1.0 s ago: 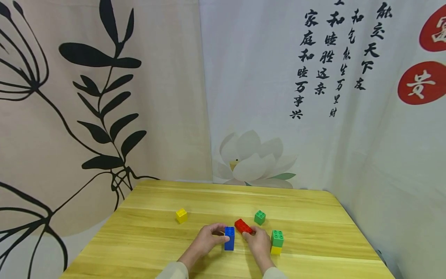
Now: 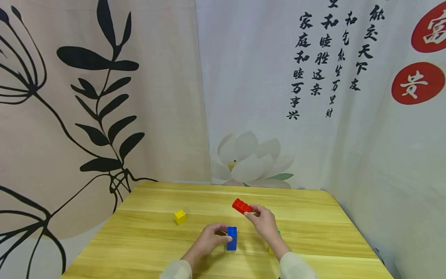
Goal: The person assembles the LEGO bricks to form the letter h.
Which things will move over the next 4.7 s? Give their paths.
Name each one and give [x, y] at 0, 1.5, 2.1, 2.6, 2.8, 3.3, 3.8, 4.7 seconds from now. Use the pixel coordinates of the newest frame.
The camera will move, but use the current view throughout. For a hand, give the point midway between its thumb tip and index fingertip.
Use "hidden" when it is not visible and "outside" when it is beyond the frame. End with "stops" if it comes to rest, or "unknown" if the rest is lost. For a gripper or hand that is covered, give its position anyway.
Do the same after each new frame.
long red brick: [242, 207] [270, 220] [269, 224] [267, 228] stops
blue brick stack: [232, 239] [252, 240] [259, 241] [259, 242] stops
left hand: [228, 233] [248, 235] [255, 236] [256, 237] [255, 237] [257, 236] [257, 233] [258, 230]
right hand: [242, 210] [271, 220] [269, 224] [268, 227] stops

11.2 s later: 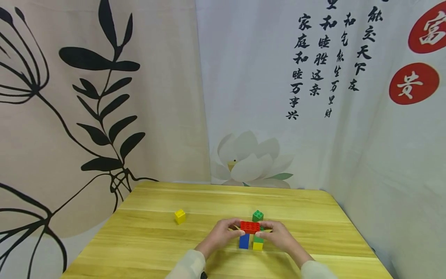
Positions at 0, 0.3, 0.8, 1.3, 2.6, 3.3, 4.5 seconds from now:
long red brick: [250, 227] [243, 227] [234, 226] stops
blue brick stack: [245, 241] [237, 241] [228, 240] stops
green and yellow brick stack: [259, 241] [251, 241] [242, 240] stops
left hand: [241, 228] [234, 227] [224, 227] [225, 226] [225, 227] [224, 233] [210, 224]
right hand: [251, 228] [245, 227] [235, 227] [235, 227] [239, 228] stops

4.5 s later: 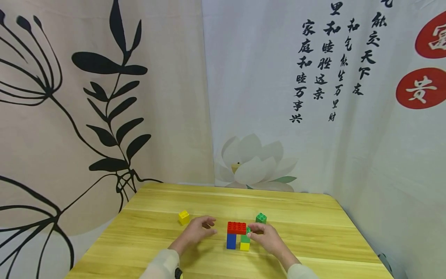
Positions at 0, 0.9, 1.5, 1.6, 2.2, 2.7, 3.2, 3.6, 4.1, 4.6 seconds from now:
small yellow brick: [184, 218] [184, 218] [184, 218] [184, 218] [184, 218] [184, 216] [183, 217] [183, 215] [186, 211] [197, 206]
left hand: [213, 225] [194, 210] [179, 206] [178, 206] [177, 212] [178, 214] [177, 216] [177, 214] [182, 210] [192, 204]

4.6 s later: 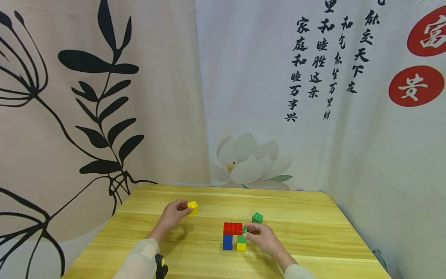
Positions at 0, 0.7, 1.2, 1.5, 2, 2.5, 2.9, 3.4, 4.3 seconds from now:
small yellow brick: [192, 208] [203, 206] [212, 207] [216, 210] [223, 214] [226, 218] [228, 220] stops
left hand: [188, 206] [198, 203] [207, 205] [211, 208] [217, 212] [222, 215] [223, 217] [224, 218] [224, 221]

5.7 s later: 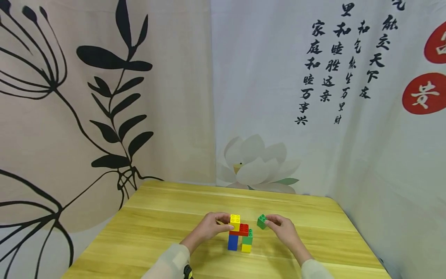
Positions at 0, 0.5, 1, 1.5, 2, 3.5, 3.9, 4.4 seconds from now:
small green brick: [262, 222] [262, 222] [262, 222] [263, 221] [263, 222] [251, 208] [249, 207] [243, 209]
right hand: [261, 219] [268, 221] [264, 219] [262, 219] [261, 221] [249, 205] [245, 205] [239, 207]

